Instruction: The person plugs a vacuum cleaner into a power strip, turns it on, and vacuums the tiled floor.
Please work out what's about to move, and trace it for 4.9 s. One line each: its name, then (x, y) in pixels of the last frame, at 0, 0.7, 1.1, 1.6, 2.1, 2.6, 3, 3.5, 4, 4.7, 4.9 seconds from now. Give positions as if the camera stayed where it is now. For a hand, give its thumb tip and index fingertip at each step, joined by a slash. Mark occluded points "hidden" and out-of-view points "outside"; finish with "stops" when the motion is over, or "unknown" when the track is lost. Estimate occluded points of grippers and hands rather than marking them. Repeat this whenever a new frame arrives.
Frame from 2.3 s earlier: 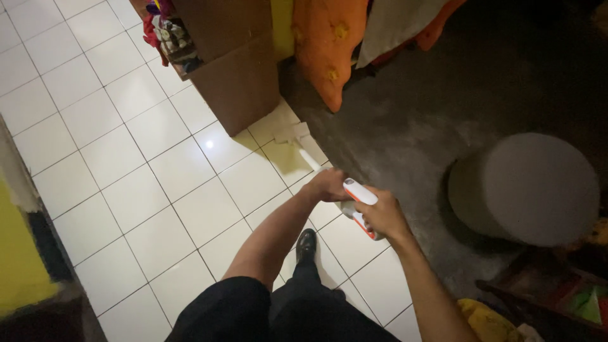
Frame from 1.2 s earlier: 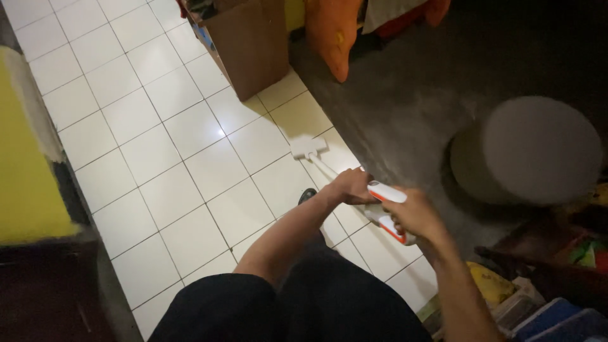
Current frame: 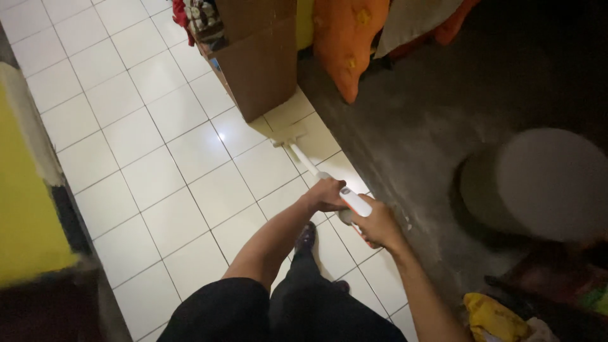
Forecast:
white and orange stick vacuum cleaner: (352, 199) (334, 192) (357, 214) (383, 255) (390, 269) (367, 228) (342, 200) (338, 209) (353, 267) outside (348, 337)
left hand: (356, 207)/(339, 192) (339, 198)/(331, 182) (361, 223)/(345, 206) (378, 263)/(371, 245) (387, 280)/(378, 259) (367, 234)/(355, 217) (345, 208)/(336, 192) (339, 217)/(337, 200) (348, 273)/(347, 250) outside/(349, 329) outside/(345, 317)
right hand: (352, 213)/(350, 197) (324, 200)/(331, 188) (357, 234)/(354, 216) (386, 278)/(381, 267) (394, 295)/(388, 278) (365, 244)/(362, 231) (332, 213)/(337, 198) (325, 219)/(336, 204) (342, 289)/(350, 269) outside outside

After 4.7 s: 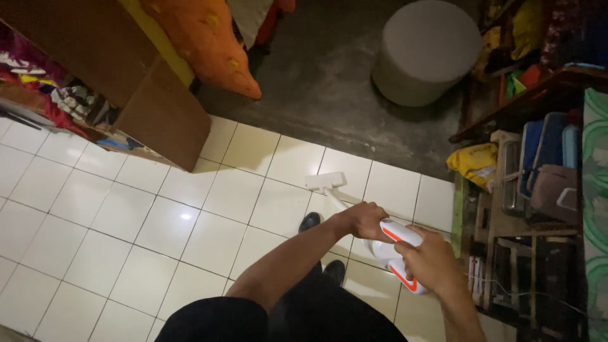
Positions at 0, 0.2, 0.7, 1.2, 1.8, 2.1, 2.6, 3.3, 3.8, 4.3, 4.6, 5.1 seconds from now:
white and orange stick vacuum cleaner: (396, 231) (386, 225) (359, 197) (351, 195) (365, 282) (383, 327) (393, 302) (387, 225) (391, 246) (403, 332) outside (406, 298)
left hand: (394, 246)/(385, 227) (384, 239)/(375, 223) (355, 212)/(350, 197) (347, 206)/(346, 193) (358, 291)/(360, 270) (372, 333)/(372, 311) (382, 303)/(383, 286) (381, 231)/(391, 223) (382, 248)/(389, 238) (391, 336)/(396, 308) outside/(389, 332) (392, 297)/(399, 283)
right hand: (397, 245)/(397, 229) (387, 240)/(385, 228) (347, 199)/(347, 193) (337, 203)/(348, 183) (349, 304)/(354, 285) outside/(376, 330) (385, 321)/(396, 300) (374, 226)/(397, 225) (378, 253)/(400, 246) outside/(410, 340) outside (394, 308)/(420, 308)

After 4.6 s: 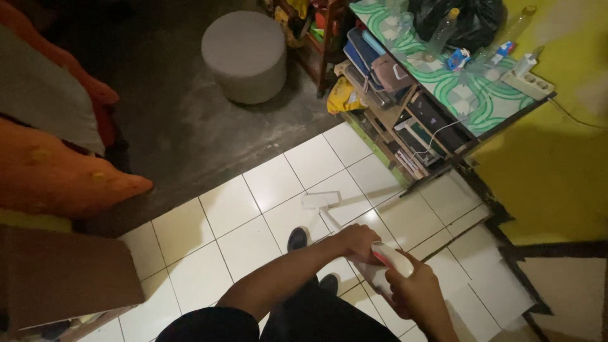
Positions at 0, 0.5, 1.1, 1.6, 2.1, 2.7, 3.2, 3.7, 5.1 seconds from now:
white and orange stick vacuum cleaner: (389, 256) (357, 220) (333, 158) (348, 170) (400, 216) (426, 246) (390, 194) (364, 159) (405, 295)
left hand: (385, 267)/(373, 252) (353, 230)/(350, 217) (338, 162)/(339, 158) (351, 174)/(356, 172) (396, 223)/(394, 215) (419, 250)/(414, 236) (384, 200)/(380, 188) (363, 170)/(360, 160) (396, 304)/(389, 277)
right hand: (394, 276)/(396, 259) (349, 231)/(366, 215) (322, 156)/(339, 147) (336, 170)/(354, 160) (392, 217)/(399, 209) (423, 249)/(431, 240) (385, 199)/(394, 184) (358, 160)/(365, 147) (401, 318)/(406, 289)

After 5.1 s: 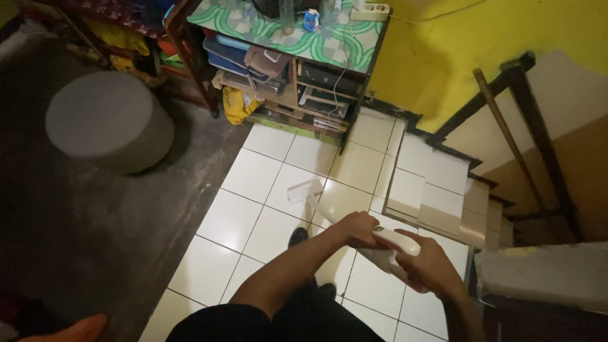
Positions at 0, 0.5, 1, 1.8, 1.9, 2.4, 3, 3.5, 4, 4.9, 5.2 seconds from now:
white and orange stick vacuum cleaner: (391, 238) (357, 192) (316, 166) (357, 217) (364, 224) (393, 270) (384, 228) (391, 199) (424, 170) (419, 206) (391, 224)
left hand: (390, 251)/(371, 236) (356, 203)/(340, 192) (318, 174)/(308, 165) (356, 223)/(351, 212) (363, 231)/(356, 219) (387, 281)/(384, 264) (378, 237)/(385, 225) (388, 209)/(389, 202) (419, 183)/(426, 175) (412, 216)/(413, 202) (382, 229)/(385, 218)
right hand: (402, 257)/(390, 234) (362, 201)/(359, 180) (314, 171)/(316, 155) (353, 228)/(354, 209) (356, 235)/(362, 217) (386, 282)/(393, 269) (378, 229)/(382, 223) (383, 195)/(391, 186) (415, 161)/(427, 156) (404, 204)/(419, 198) (377, 222)/(389, 218)

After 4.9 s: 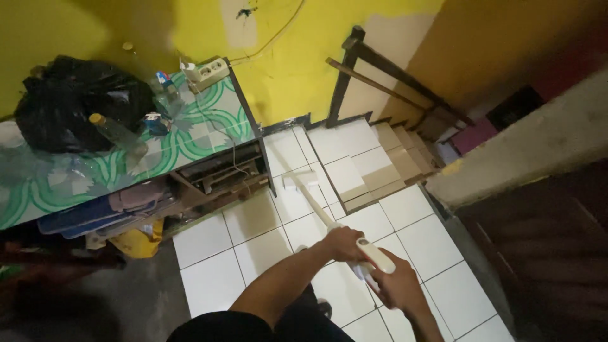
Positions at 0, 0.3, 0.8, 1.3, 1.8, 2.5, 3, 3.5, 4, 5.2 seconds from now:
white and orange stick vacuum cleaner: (373, 254) (372, 290) (394, 274) (382, 224) (371, 199) (371, 244) (366, 300) (379, 292) (338, 247) (313, 234)
left hand: (372, 263)/(356, 246) (365, 297)/(352, 281) (388, 282)/(377, 269) (376, 232)/(370, 223) (366, 210)/(362, 204) (367, 253)/(357, 242) (364, 312)/(350, 295) (377, 302)/(363, 284) (334, 257)/(330, 242) (310, 242)/(304, 229)
right hand: (374, 272)/(373, 251) (374, 311)/(371, 290) (400, 291)/(396, 271) (385, 230)/(380, 217) (372, 195)/(368, 191) (375, 250)/(369, 243) (375, 323)/(366, 307) (382, 318)/(374, 293) (339, 255)/(337, 247) (304, 240)/(306, 231)

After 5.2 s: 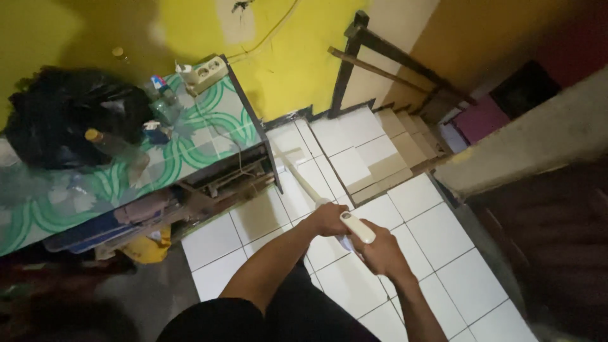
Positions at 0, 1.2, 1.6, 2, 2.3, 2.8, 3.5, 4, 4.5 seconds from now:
white and orange stick vacuum cleaner: (355, 225) (356, 240) (342, 204) (347, 213) (361, 243) (384, 297) (444, 316) (417, 279) (372, 218)
left hand: (351, 232)/(342, 219) (357, 249)/(348, 233) (343, 212)/(337, 201) (349, 221)/(341, 209) (362, 251)/(354, 235) (385, 306)/(372, 287) (442, 325)/(424, 305) (415, 284)/(397, 269) (368, 227)/(361, 214)
right hand: (351, 234)/(350, 224) (359, 258)/(355, 239) (342, 217)/(340, 202) (350, 228)/(346, 211) (362, 257)/(360, 238) (394, 326)/(388, 301) outside (422, 309)/(415, 298) (372, 228)/(368, 216)

